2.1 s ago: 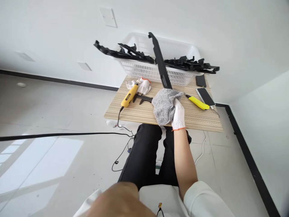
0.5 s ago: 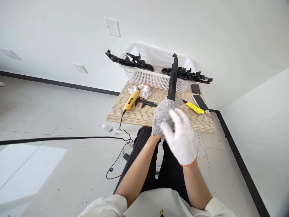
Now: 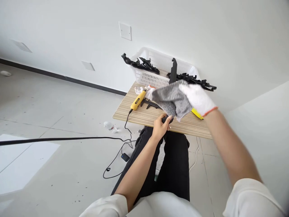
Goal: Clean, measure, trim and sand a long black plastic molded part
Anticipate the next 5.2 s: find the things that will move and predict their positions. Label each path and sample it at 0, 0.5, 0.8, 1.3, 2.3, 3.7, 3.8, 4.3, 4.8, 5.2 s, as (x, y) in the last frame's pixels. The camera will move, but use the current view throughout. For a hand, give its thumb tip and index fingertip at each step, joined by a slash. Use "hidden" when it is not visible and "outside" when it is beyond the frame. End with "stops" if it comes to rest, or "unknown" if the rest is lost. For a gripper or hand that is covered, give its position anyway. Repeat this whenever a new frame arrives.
long black plastic molded part: (173, 82) (166, 91) (166, 88) (175, 86) (178, 81) (171, 77) (172, 80) (172, 78) (171, 81) (169, 77)
gray cleaning cloth: (173, 99) (168, 105) (166, 108) (174, 96) (176, 89) (167, 85) (168, 89) (170, 85) (168, 85) (166, 84)
left hand: (171, 116)/(170, 118) (167, 117)/(166, 119) (164, 124)/(164, 123) (169, 120)/(168, 120) (170, 117)/(169, 118) (167, 116)/(166, 118) (167, 118)/(166, 119) (166, 120)/(164, 122) (166, 121)/(162, 123) (165, 119)/(164, 120)

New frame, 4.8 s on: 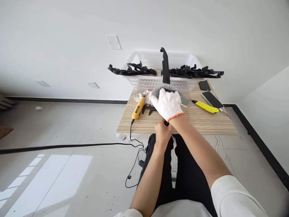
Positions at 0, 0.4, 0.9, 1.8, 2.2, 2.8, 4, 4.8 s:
long black plastic molded part: (166, 80) (163, 76) (161, 76) (162, 77) (161, 81) (160, 87) (162, 93) (157, 71)
gray cleaning cloth: (164, 85) (162, 85) (160, 85) (163, 88) (160, 93) (156, 72) (150, 51) (170, 78)
left hand: (171, 125)/(167, 129) (169, 123)/(169, 124) (169, 121)/(169, 121) (170, 124)/(167, 127) (169, 122)/(168, 124) (170, 118)/(170, 121) (171, 117)/(171, 120) (171, 117)/(170, 122)

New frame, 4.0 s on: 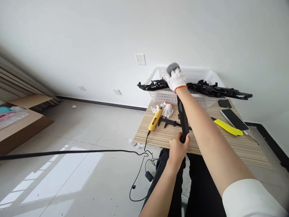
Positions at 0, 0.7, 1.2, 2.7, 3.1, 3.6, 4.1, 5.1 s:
long black plastic molded part: (181, 107) (179, 87) (181, 113) (180, 96) (180, 96) (179, 99) (180, 101) (185, 103)
gray cleaning cloth: (173, 68) (190, 94) (177, 77) (181, 109) (181, 109) (181, 114) (186, 121) (188, 129)
left hand: (188, 134)/(188, 136) (188, 134)/(187, 139) (188, 133)/(185, 142) (188, 141)/(183, 144) (187, 141)/(182, 144) (186, 140)/(183, 143) (182, 135)/(183, 137) (184, 139)/(184, 143)
right hand: (167, 75)/(172, 70) (168, 105)/(178, 99) (161, 82)/(172, 79) (166, 111)/(177, 118) (168, 113)/(178, 119) (169, 120)/(179, 122) (165, 128)/(180, 120) (171, 139)/(182, 136)

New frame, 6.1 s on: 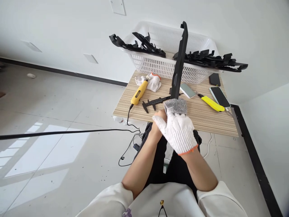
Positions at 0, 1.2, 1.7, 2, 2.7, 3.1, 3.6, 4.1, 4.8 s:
long black plastic molded part: hidden (177, 72) (174, 70) (174, 71) (176, 71) (175, 72) (178, 77) (164, 70) (169, 69)
gray cleaning cloth: (176, 107) (176, 108) (176, 98) (176, 100) (177, 101) (182, 100) (178, 110) (190, 108) (178, 114)
right hand: (157, 114)/(171, 106) (159, 113)/(170, 114) (163, 107)/(171, 104) (161, 109)/(170, 103) (161, 110)/(171, 101) (165, 112)/(180, 98) (163, 117)/(174, 110) (201, 109)/(197, 102) (163, 125)/(168, 112)

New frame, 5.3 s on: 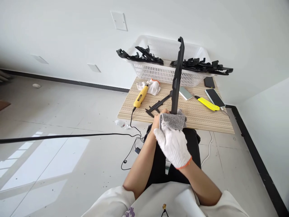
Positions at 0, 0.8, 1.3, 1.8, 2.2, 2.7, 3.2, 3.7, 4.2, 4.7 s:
long black plastic molded part: (177, 81) (179, 79) (177, 78) (180, 81) (179, 76) (178, 75) (179, 77) (179, 73) (180, 76) (178, 74)
gray cleaning cloth: (173, 121) (181, 113) (178, 114) (178, 109) (185, 90) (181, 85) (185, 89) (184, 82) (180, 92) (184, 84)
left hand: (168, 118)/(167, 119) (170, 120)/(167, 120) (171, 121)/(169, 120) (173, 123)/(172, 119) (176, 120)/(171, 119) stops
right hand: (158, 127)/(163, 115) (163, 121)/(172, 111) (168, 119)/(171, 111) (169, 109)/(170, 103) (174, 96)/(175, 89) (170, 85)/(175, 82) (169, 88)/(177, 84) (168, 87)/(175, 85) (168, 84)/(175, 89) (169, 87)/(175, 85)

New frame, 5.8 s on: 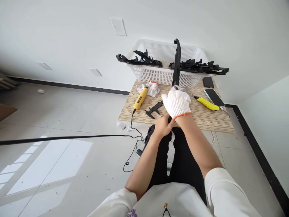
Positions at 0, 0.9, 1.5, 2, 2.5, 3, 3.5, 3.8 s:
long black plastic molded part: (176, 78) (171, 75) (170, 76) (170, 76) (169, 77) (168, 76) (172, 78) (171, 76)
gray cleaning cloth: (180, 90) (177, 85) (173, 86) (175, 88) (171, 96) (174, 87) (180, 90) (179, 86)
right hand: (165, 94)/(174, 91) (162, 91)/(169, 83) (162, 88)/(169, 89) (162, 92)/(169, 87) (161, 89)/(168, 94) (161, 94)/(168, 83) (160, 95)/(173, 88) (160, 96)/(171, 82)

